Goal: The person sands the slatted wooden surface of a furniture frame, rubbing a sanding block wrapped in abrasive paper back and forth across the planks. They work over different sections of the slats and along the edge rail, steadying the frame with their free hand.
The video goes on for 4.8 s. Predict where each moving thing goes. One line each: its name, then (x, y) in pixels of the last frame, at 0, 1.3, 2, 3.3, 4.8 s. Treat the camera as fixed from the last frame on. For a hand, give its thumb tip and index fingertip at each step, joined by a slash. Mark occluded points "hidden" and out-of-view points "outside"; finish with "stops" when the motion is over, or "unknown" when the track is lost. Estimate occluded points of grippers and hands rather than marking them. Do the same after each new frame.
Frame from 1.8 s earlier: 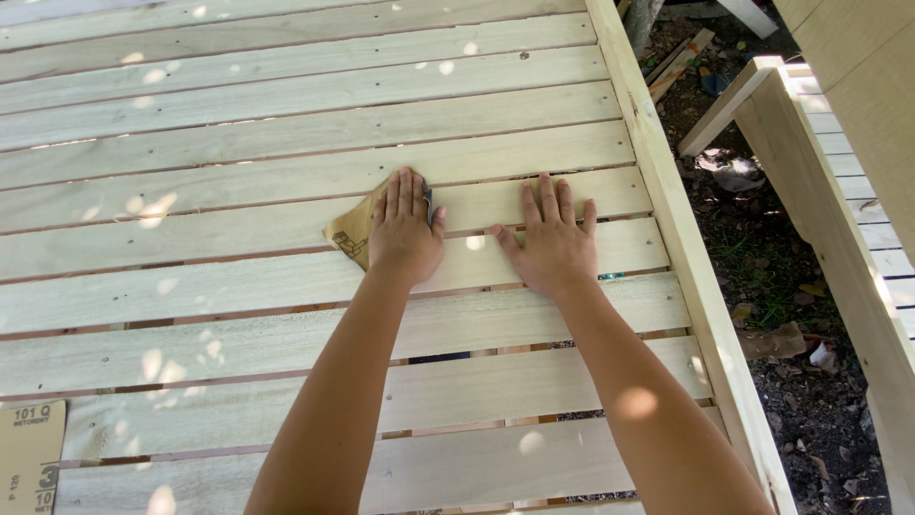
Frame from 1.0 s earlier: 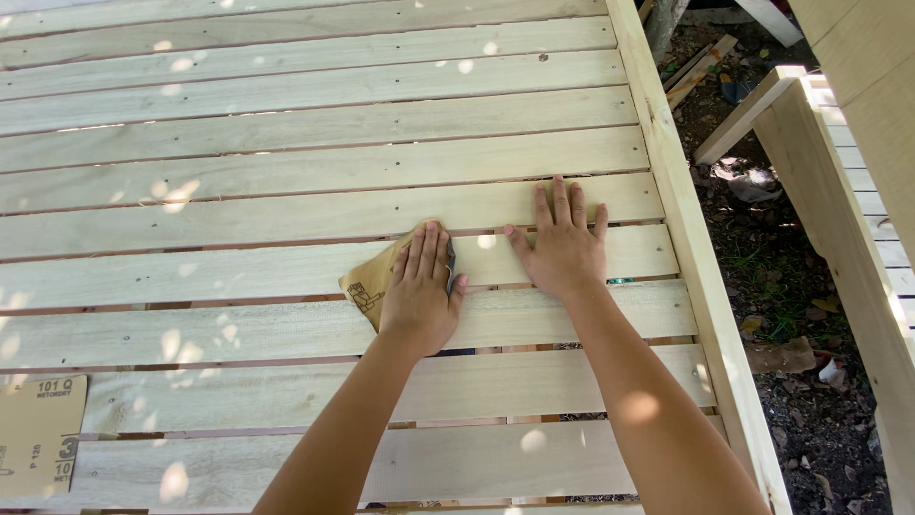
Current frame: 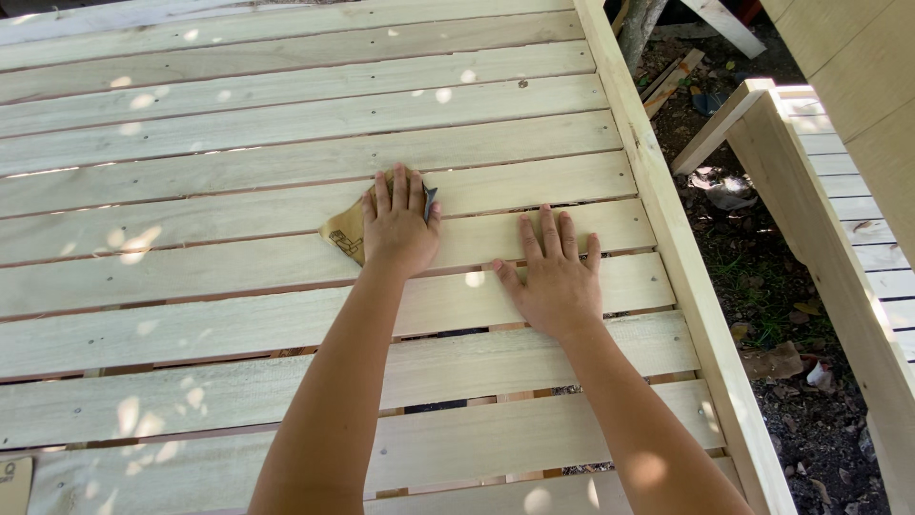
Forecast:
worn sandpaper piece, tan back and dark grit: (377, 222) (384, 321) (383, 310) (372, 196) (372, 188)
left hand: (437, 201)/(414, 167) (454, 307)/(425, 261) (450, 296)/(418, 254) (433, 175)/(402, 144) (431, 167)/(404, 138)

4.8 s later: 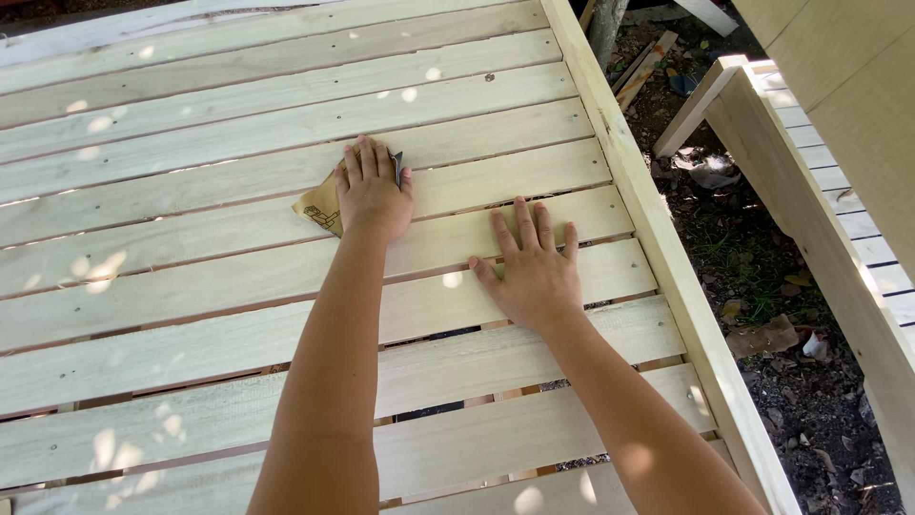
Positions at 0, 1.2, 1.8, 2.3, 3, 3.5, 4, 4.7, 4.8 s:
worn sandpaper piece, tan back and dark grit: (349, 192) (379, 312) (367, 238) (375, 198) (386, 246) (394, 293) (373, 180) stops
left hand: (407, 166)/(377, 139) (447, 298)/(415, 256) (432, 218)/(401, 183) (434, 175)/(407, 146) (449, 228)/(424, 191) (461, 283)/(431, 241) (434, 156)/(405, 127) (429, 150)/(397, 122) (435, 157)/(403, 129)

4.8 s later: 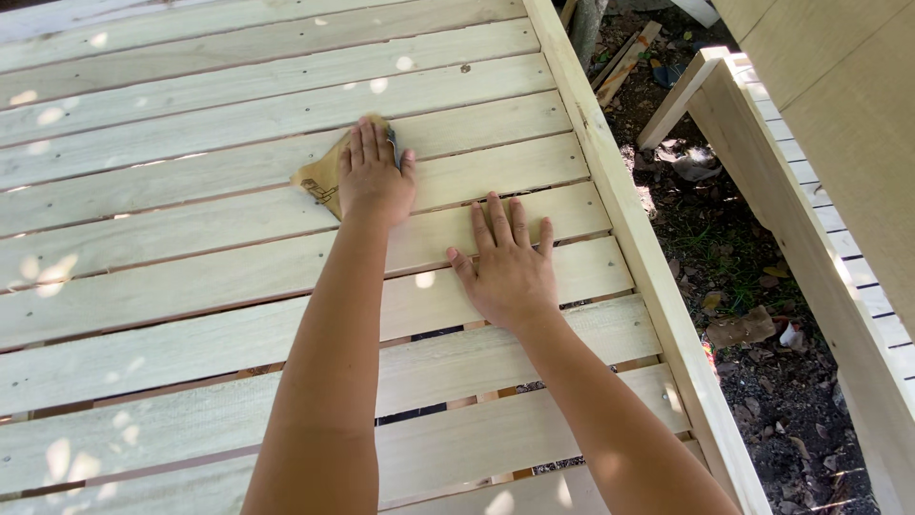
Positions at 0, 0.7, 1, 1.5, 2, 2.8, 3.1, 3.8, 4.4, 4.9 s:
worn sandpaper piece, tan back and dark grit: (347, 170) (349, 195) (396, 208) (448, 233) (432, 212) (430, 197) (441, 249) (444, 181) (448, 182) (461, 235)
left hand: (415, 151)/(382, 122) (409, 171)/(377, 139) (402, 220)/(392, 250) (404, 203)/(414, 202) (378, 247)/(347, 213) (374, 227)/(355, 192) (376, 232)/(354, 196) (379, 232)/(360, 201) (389, 231)/(369, 199) (386, 230)/(365, 195)
right hand: (454, 249)/(481, 203) (451, 250)/(478, 205) (444, 244)/(471, 201) (462, 246)/(437, 225) (398, 266)/(411, 213) (409, 242)/(409, 194) (412, 312)/(412, 258) (400, 214)/(412, 169) (404, 218)/(410, 174) (422, 280)/(426, 227)

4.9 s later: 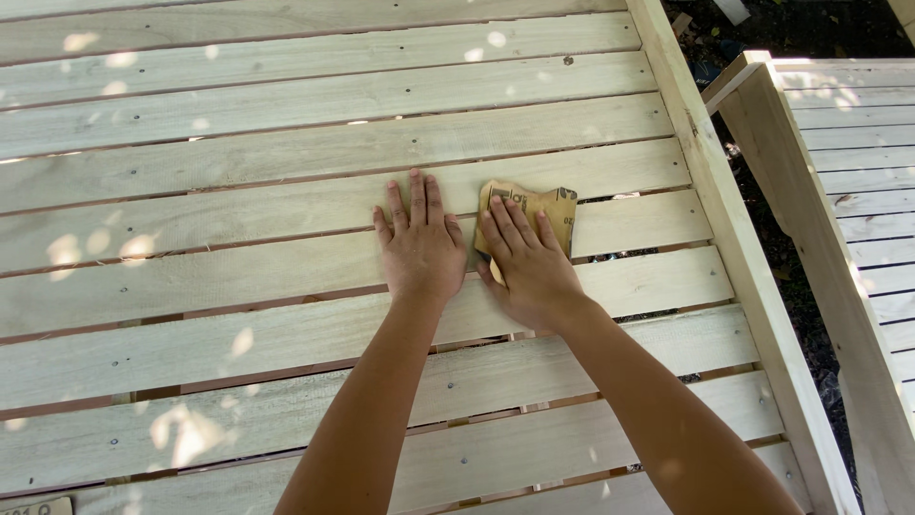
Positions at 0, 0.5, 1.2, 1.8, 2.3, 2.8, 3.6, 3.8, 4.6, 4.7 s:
worn sandpaper piece, tan back and dark grit: (525, 226) (528, 272) (522, 250) (556, 266) (544, 210) (542, 147) (551, 162) (576, 264) (571, 272) (562, 241)
left hand: (450, 215)/(427, 177) (442, 215)/(418, 177) (441, 219)/(419, 181) (472, 212)/(440, 175) (477, 207)/(447, 167) (482, 211)/(459, 170) stops
right hand: (482, 268)/(488, 214) (493, 319)/(489, 263) (494, 296)/(488, 246) (530, 316)/(531, 260) (512, 247)/(516, 198) (499, 178)/(501, 138) (499, 193)/(507, 144) (528, 303)/(527, 247) (535, 307)/(535, 250) (524, 278)/(522, 227)

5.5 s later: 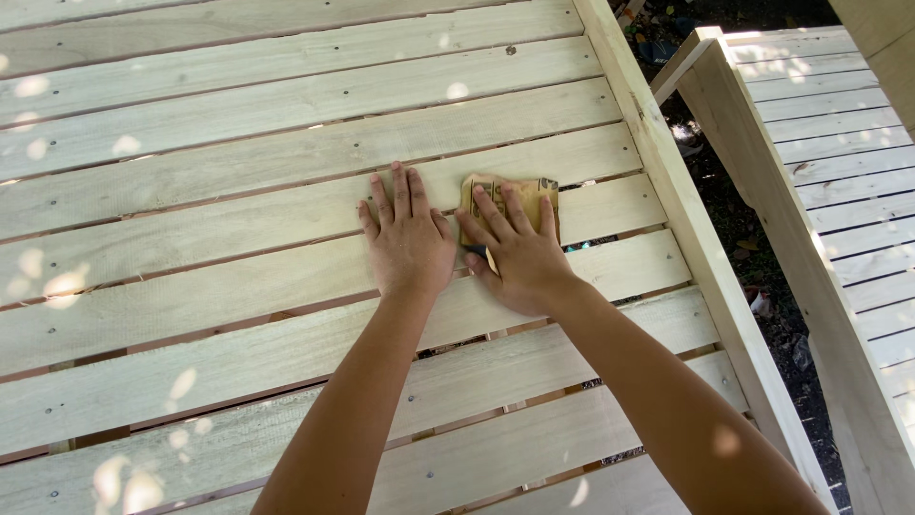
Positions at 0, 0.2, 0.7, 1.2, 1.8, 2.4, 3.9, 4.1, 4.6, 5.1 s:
worn sandpaper piece, tan back and dark grit: (509, 217) (490, 135) (547, 216) (573, 235) (582, 180) (579, 138) (601, 212) (592, 189) (602, 214) (572, 118)
left hand: (434, 209)/(407, 170) (434, 211)/(411, 170) (467, 205)/(433, 165) (481, 197)/(451, 155) (487, 200)/(460, 157) (485, 200)/(462, 156) (509, 206)/(471, 159) stops
right hand: (469, 256)/(459, 209) (444, 172)/(444, 127) (512, 258)/(507, 212) (542, 278)/(538, 226) (547, 220)/(540, 176) (553, 178)/(542, 138) (584, 257)/(582, 209) (578, 227)/(562, 189) (590, 259)/(583, 214) (551, 151)/(568, 110)

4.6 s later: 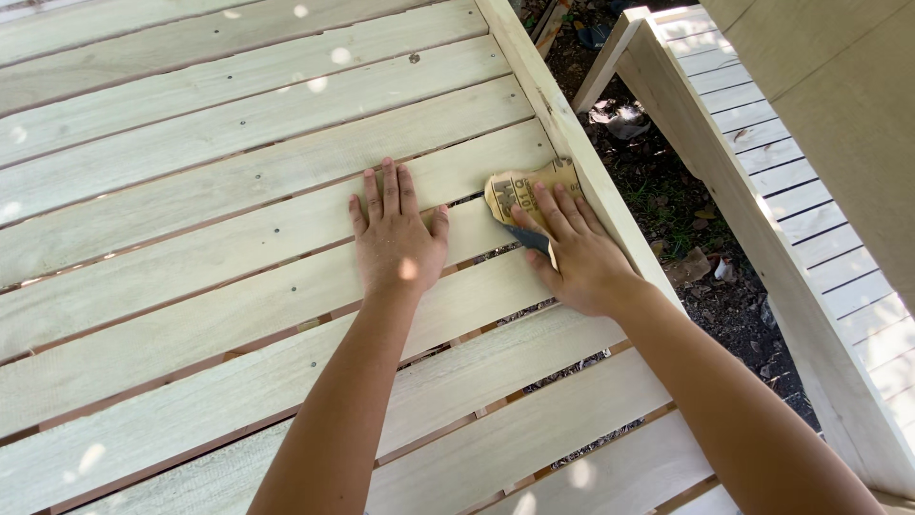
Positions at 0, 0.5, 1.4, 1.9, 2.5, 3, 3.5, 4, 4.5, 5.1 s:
worn sandpaper piece, tan back and dark grit: (533, 203) (494, 111) (517, 161) (498, 131) (496, 122) (509, 146) (542, 211) (507, 138) (513, 134) (530, 177)
right hand: (529, 250)/(517, 206) (478, 147)/(491, 104) (514, 214)/(521, 166) (484, 174)/(485, 129) (479, 164)/(485, 119) (489, 185)/(502, 138) (531, 264)/(537, 212) (486, 184)/(491, 139) (488, 172)/(503, 128) (502, 223)/(495, 181)

